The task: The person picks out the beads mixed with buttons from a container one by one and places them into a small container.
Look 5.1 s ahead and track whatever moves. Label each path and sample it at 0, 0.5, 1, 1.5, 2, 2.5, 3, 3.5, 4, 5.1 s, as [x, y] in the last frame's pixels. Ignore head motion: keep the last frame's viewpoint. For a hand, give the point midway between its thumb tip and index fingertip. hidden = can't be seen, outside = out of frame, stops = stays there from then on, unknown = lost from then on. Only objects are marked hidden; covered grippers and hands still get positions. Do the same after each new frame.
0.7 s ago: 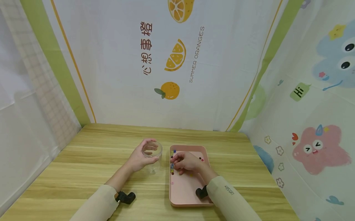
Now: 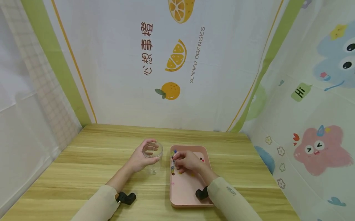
gray-blue bead: [174, 161] [175, 156] [177, 152] [178, 149] [179, 148] [180, 144] [178, 139] [174, 137] [168, 135] [158, 139]
right hand: [171, 162] [172, 158] [173, 153] [176, 149] [176, 149] [177, 145] [174, 140] [171, 138] [165, 137] [155, 141]

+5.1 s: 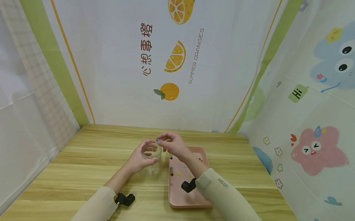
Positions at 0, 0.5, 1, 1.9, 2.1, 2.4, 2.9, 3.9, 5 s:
right hand: [154, 141] [151, 144] [151, 141] [161, 140] [165, 139] [169, 140] [171, 144] [169, 154] [168, 166]

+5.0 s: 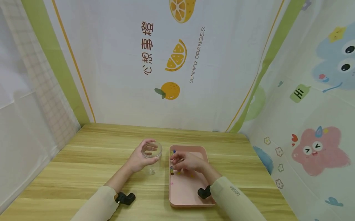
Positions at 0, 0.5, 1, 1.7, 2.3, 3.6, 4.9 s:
gray-blue bead: [172, 168] [172, 168] [172, 168] [172, 168] [172, 166] [178, 153] [180, 142]
right hand: [169, 165] [171, 167] [169, 168] [169, 167] [169, 168] [174, 154] [176, 143]

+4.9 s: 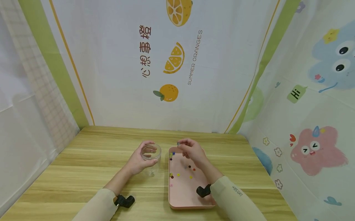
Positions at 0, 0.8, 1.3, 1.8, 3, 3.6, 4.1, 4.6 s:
gray-blue bead: [179, 144] [178, 139] [175, 137] [170, 135] [157, 142] [154, 145] hidden hidden
right hand: [175, 145] [174, 139] [172, 138] [167, 137] [153, 143] [150, 147] [152, 142] [160, 141]

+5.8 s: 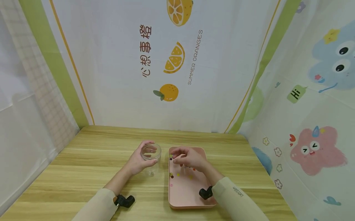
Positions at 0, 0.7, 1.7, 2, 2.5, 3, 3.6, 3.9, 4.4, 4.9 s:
yellow-green bead: [171, 174] [171, 174] [171, 174] [171, 174] [171, 174] [171, 174] [172, 172] [173, 169] [174, 163] [177, 155]
right hand: [169, 158] [169, 169] [169, 174] [169, 175] [169, 175] [169, 175] [170, 174] [171, 171] [171, 165] [174, 156]

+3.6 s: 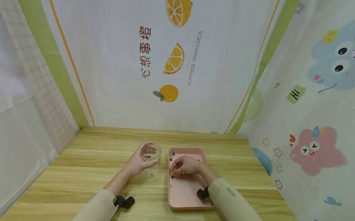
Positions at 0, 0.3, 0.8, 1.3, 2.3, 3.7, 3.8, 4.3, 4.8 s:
yellow-green bead: [171, 173] [173, 170] [174, 164] [177, 156] [178, 149] [173, 142] [172, 142] [168, 141] [163, 141]
right hand: [170, 174] [171, 172] [171, 165] [174, 157] [175, 150] [170, 143] [170, 143] [165, 142] [160, 142]

